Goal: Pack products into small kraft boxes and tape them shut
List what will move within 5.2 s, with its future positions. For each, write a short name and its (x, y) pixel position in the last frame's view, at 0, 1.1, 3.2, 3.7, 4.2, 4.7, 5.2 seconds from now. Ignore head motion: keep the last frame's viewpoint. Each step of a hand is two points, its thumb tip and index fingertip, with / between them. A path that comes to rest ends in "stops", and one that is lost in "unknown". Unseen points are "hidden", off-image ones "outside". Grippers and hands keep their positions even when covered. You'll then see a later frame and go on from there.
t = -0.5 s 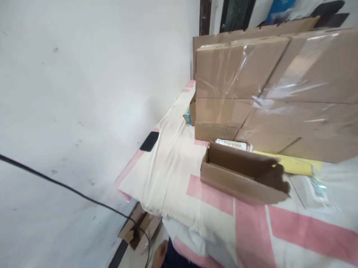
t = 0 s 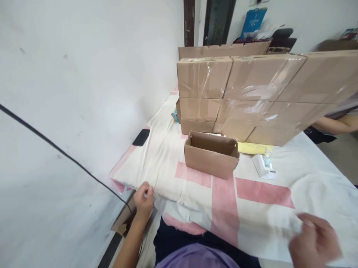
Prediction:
small kraft box: (211, 155) (211, 156) (206, 170) (211, 177) (209, 180) (208, 178) (209, 184)
white Super Meal pouches: (214, 135) hidden hidden (214, 154) (214, 154) (218, 152) (253, 135)
left hand: (152, 186)/(151, 193) (188, 150)/(186, 142) (195, 181)/(199, 183) (198, 182)/(200, 180) (196, 185)/(199, 183) (195, 185)/(198, 185) (197, 189)/(202, 184)

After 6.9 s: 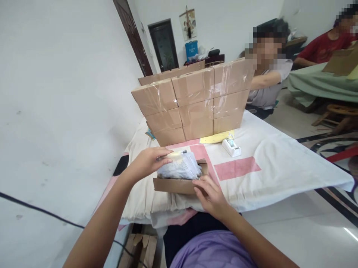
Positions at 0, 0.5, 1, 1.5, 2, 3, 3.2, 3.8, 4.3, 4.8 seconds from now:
small kraft box: (180, 182) (183, 184) (182, 180) (185, 177) (187, 186) (182, 187) (182, 186) (182, 185) (191, 189) (202, 187)
white Super Meal pouches: (180, 167) (183, 175) (184, 179) (189, 178) (191, 185) (185, 182) (183, 180) (184, 193) (190, 197) hidden
left hand: (171, 160)/(174, 159) (171, 171)/(174, 169) (161, 177)/(168, 180) (170, 175)/(176, 173) (187, 185)/(186, 186) (175, 190)/(179, 183) (174, 188)/(178, 183) (163, 192)/(170, 183) (158, 198)/(169, 188) (172, 193)/(178, 189)
right hand: (198, 190)/(191, 182) (198, 195)/(193, 195) (197, 196)/(193, 198) (201, 198)/(193, 200) (203, 199)/(197, 204) (198, 188)/(197, 179) (197, 193)/(201, 180) (204, 213)/(186, 183) (223, 228)/(192, 181) (229, 179)/(203, 170)

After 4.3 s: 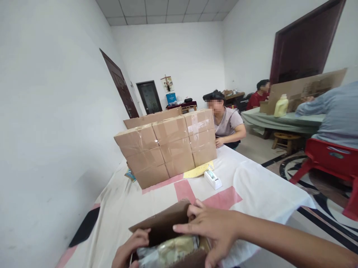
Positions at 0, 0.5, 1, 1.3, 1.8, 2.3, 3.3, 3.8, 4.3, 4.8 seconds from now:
small kraft box: (169, 240) (180, 233) (178, 236) (179, 236) (173, 223) (174, 219) (173, 221) (172, 220) (171, 217) (171, 217)
left hand: (130, 266)/(146, 246) (149, 253)/(157, 245) (146, 228)/(155, 224) (158, 234)/(163, 216) (177, 238)/(175, 210) (177, 234)/(173, 208) (177, 235)/(173, 208) (177, 233)/(173, 208) (177, 232)/(172, 207) (177, 230)/(173, 205)
right hand: outside/(172, 228) (203, 216)/(182, 210) (199, 219)/(192, 217) (198, 209)/(197, 190) (195, 200)/(193, 190) (213, 171)/(215, 176) (211, 174)/(212, 175) (214, 174)/(217, 179) (215, 173)/(219, 181) (214, 178)/(217, 181)

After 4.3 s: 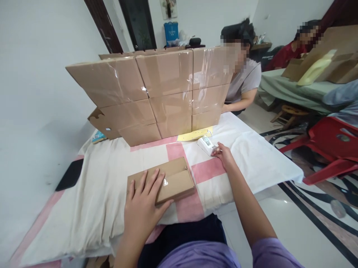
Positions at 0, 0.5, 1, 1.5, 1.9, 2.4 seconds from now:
small kraft box: (161, 183) (159, 188) (159, 191) (159, 194) stops
right hand: (217, 142)/(219, 151) (213, 147)/(216, 151) (212, 148)/(219, 153) (213, 148)/(219, 153) (212, 150)/(218, 154) (210, 153)/(217, 156)

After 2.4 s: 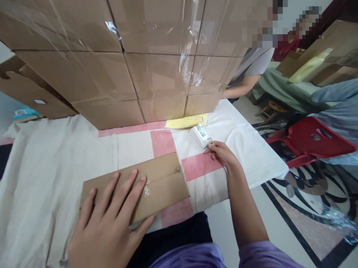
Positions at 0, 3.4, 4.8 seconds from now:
small kraft box: (136, 194) (134, 166) (134, 166)

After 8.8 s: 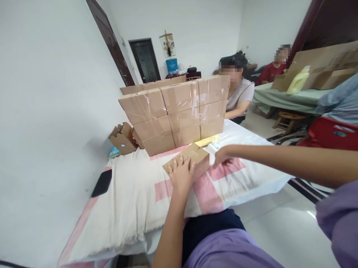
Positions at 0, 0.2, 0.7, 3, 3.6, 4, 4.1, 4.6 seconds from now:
small kraft box: (187, 165) (188, 167) (167, 171) (199, 165) (180, 154) (184, 154) (184, 153) (181, 153)
strip of clear tape: hidden hidden hidden (217, 149) (189, 156) (192, 164) (189, 163) (192, 171)
left hand: (194, 165)/(189, 159) (193, 167)/(190, 159) (147, 180)/(150, 167) (127, 144)/(127, 146) (187, 144)/(188, 147) (196, 150)/(195, 149) (192, 149)/(190, 147) (195, 155)/(194, 150)
right hand: (208, 169)/(215, 164) (217, 188)/(218, 184) (202, 168)/(202, 172) (199, 170)/(200, 168) (201, 154)/(196, 143) (202, 151)/(202, 152) (203, 149)/(203, 151) (200, 156)/(199, 152)

